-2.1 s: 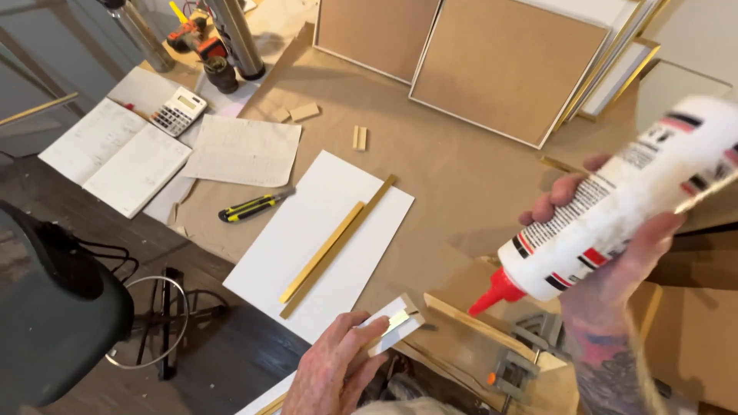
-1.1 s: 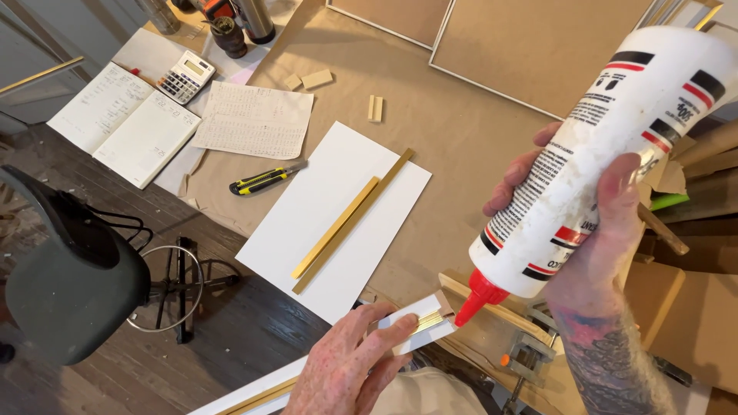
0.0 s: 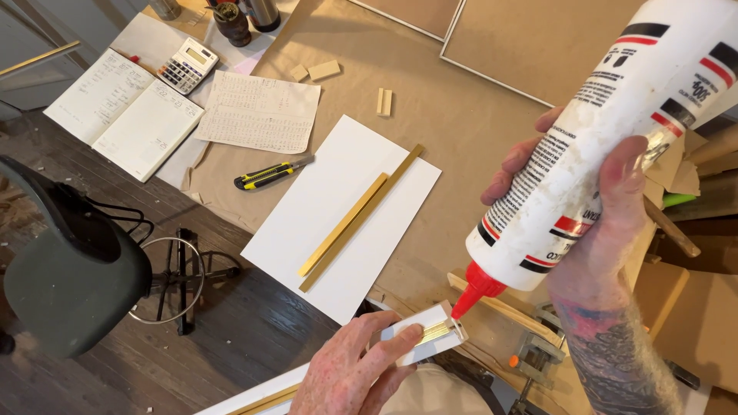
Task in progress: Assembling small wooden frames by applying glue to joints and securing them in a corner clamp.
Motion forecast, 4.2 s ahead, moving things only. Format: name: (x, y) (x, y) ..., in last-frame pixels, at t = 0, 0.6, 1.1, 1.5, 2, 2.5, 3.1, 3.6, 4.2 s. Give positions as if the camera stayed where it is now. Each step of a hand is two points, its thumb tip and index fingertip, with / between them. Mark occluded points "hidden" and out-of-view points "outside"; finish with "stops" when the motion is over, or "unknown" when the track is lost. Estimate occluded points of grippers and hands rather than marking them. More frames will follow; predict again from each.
white glue bottle with red nozzle: (600, 144) (573, 109) (459, 122) (430, 89) (425, 84) stops
long white and gold frame strip: (404, 326) (393, 321) (331, 289) (323, 277) (334, 263) (476, 409) outside outside outside
short white and gold frame strip: (421, 350) (415, 343) (351, 302) (339, 288) (340, 287) outside outside outside outside
left hand: (409, 362)/(414, 326) (401, 353)/(405, 315) (333, 299)/(328, 292) (326, 266)/(318, 285) (333, 297)/(344, 268) outside outside outside outside
right hand: (630, 165)/(542, 129) (588, 121)/(530, 91) (452, 132)/(447, 122) (440, 99)/(429, 98) (400, 190)/(380, 185) outside outside outside outside

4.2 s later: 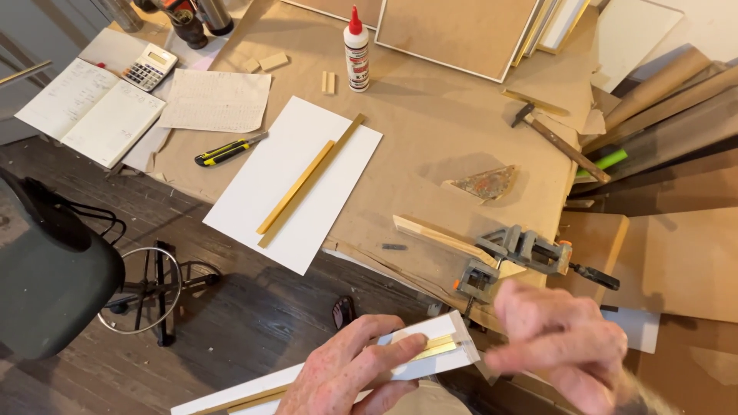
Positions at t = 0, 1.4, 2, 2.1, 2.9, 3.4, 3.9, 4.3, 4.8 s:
long white and gold frame strip: (398, 338) (390, 320) (398, 327) (397, 326) (400, 317) (300, 312) (408, 246) (483, 198) (532, 199)
short white and gold frame strip: (415, 369) (412, 343) (414, 358) (413, 359) (403, 343) (331, 332) (426, 292) (445, 255) (431, 235)
left hand: (412, 378)/(420, 339) (395, 351)/(405, 319) (408, 365)/(414, 327) (409, 367)/(415, 329) (388, 356)/(411, 321) (410, 345)/(445, 327) (470, 341)/(487, 352) (463, 281)/(483, 283) (451, 248)/(459, 247)
right hand: (548, 367)/(489, 365) (500, 387)/(458, 315) (559, 369)/(462, 299) (565, 366)/(466, 301) (488, 357)/(470, 331) (482, 371)/(464, 367) (427, 275)/(430, 219) (485, 222)/(498, 191) (524, 200)/(551, 183)

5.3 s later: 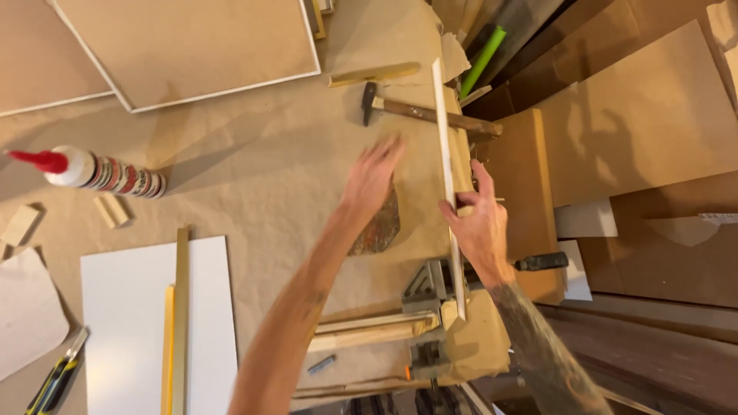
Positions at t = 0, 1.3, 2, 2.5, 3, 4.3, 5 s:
long white and gold frame strip: (450, 190) (436, 203) (440, 199) (433, 195) (439, 196) (442, 222) (442, 222)
short white and gold frame strip: (352, 324) (352, 324) (352, 324) (352, 324) (352, 324) (374, 322) (375, 323)
rusty triangular metal plate: (378, 225) (378, 225) (426, 276) (435, 286) stops
bare pine spacer strip: (369, 335) (369, 335) (369, 335) (369, 335) (369, 335) (405, 328) (418, 325)
black clamp screw handle: (442, 403) (442, 403) (442, 403) (442, 403) (442, 403) (442, 403) outside
left hand: (393, 167)/(404, 149) (346, 214)/(340, 195) (411, 285)/(405, 259) (416, 293)/(413, 266) (411, 296)/(409, 271) (376, 346)/(406, 332) (433, 336)/(421, 337)
right hand: (443, 208)/(472, 163) (429, 212)/(446, 170) (434, 216)/(451, 177) (433, 215)/(446, 183) (439, 217)/(452, 183) outside/(467, 400) outside

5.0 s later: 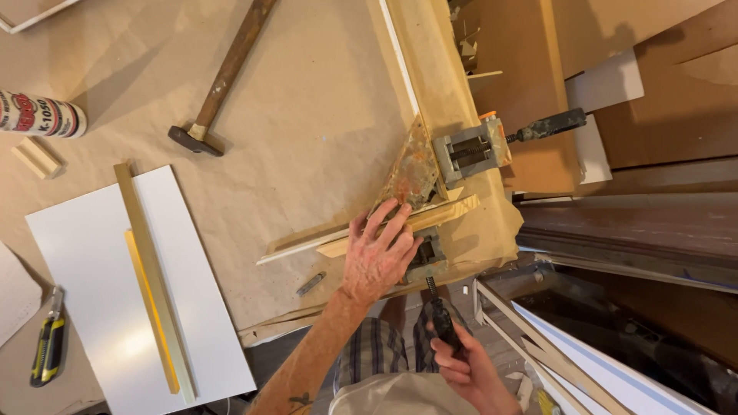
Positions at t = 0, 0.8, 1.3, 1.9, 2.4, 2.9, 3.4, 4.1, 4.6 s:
long white and gold frame strip: (411, 92) (411, 92) (411, 92) (411, 92) (411, 92) (411, 92) (411, 92) (403, 53) (394, 58)
rusty triangular metal plate: (413, 173) (413, 173) (413, 173) (413, 173) (413, 173) (413, 173) (408, 160) (415, 153) (413, 155)
black clamp screw handle: (445, 329) (448, 328) (448, 323) (446, 319) (450, 316) (450, 311) (447, 330) stops
left hand: (419, 236)/(404, 238) (420, 234)/(406, 236) (421, 233)/(406, 235) (422, 234)/(408, 235) (423, 235)/(409, 237) (425, 236)/(410, 238) (436, 234)/(441, 191) (444, 233)/(444, 199) (445, 231)/(443, 202)
right hand: (452, 320)/(425, 330) (457, 325)/(440, 326) (453, 318)/(436, 326) (419, 312)/(446, 335) (426, 299)/(449, 322) (418, 303)/(439, 335) (411, 65)/(425, 41) (395, 56)/(407, 39) (564, 139)/(549, 117)

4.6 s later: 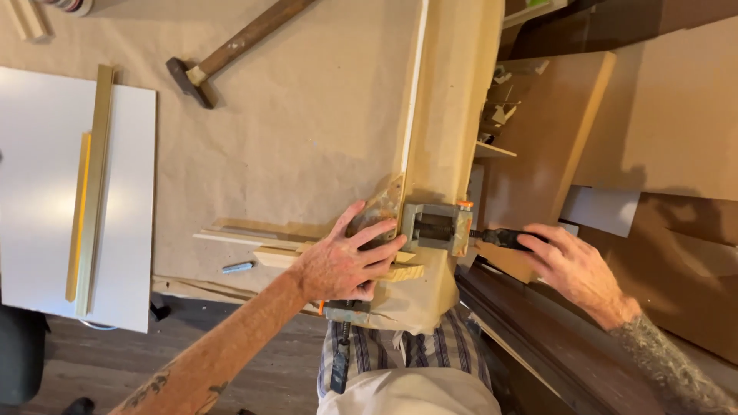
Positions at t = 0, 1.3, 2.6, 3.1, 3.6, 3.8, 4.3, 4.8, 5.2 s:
rusty triangular metal plate: (382, 210) (379, 215) (375, 220) (377, 218) (373, 225) (369, 221) (369, 218) (364, 223) (363, 222)
right hand: (525, 257)/(523, 232) (523, 253)/(521, 228) (490, 244)/(500, 232) (489, 241)/(505, 240) (484, 238)/(501, 245) (476, 262)/(495, 239) (360, 336)/(338, 365) (358, 362)/(319, 356) (330, 380)/(352, 367)

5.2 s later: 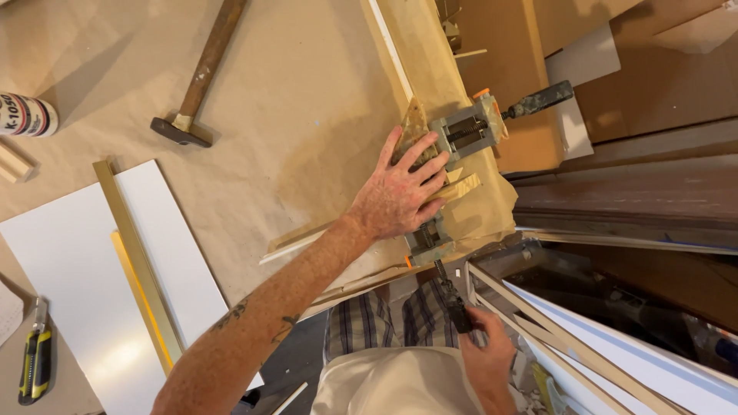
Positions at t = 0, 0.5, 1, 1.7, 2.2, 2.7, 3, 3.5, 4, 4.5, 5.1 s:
short white and gold frame strip: (344, 228) (344, 228) (351, 236) (346, 236) (344, 229) (352, 218) (352, 222) (352, 216) (338, 233) stops
rusty triangular metal plate: (413, 141) (422, 150) (422, 150) (422, 150) (422, 150) (435, 139) (436, 133) (429, 131) (414, 164) stops
bare pine spacer strip: (441, 196) (441, 196) (415, 190) (435, 189) (445, 191) (453, 197) (457, 194) (456, 200) (434, 200) (435, 197) (440, 197)
left hand: (446, 201)/(440, 175) (433, 202)/(449, 155) (344, 229)/(350, 227) (351, 226)/(355, 222) (351, 219)/(351, 207) (429, 203)/(457, 180) (427, 205)/(456, 180) (430, 200)/(464, 179) (343, 229)/(346, 223) (346, 228)/(351, 222) (351, 226)/(352, 215)
right hand: (454, 327)/(465, 306) (423, 242)/(471, 192) (403, 238)/(459, 190) (408, 233)/(439, 197) (409, 234)/(440, 197) (409, 229)/(439, 198) (409, 230)/(438, 199) (409, 232)/(438, 197) (408, 240)/(437, 200) stops

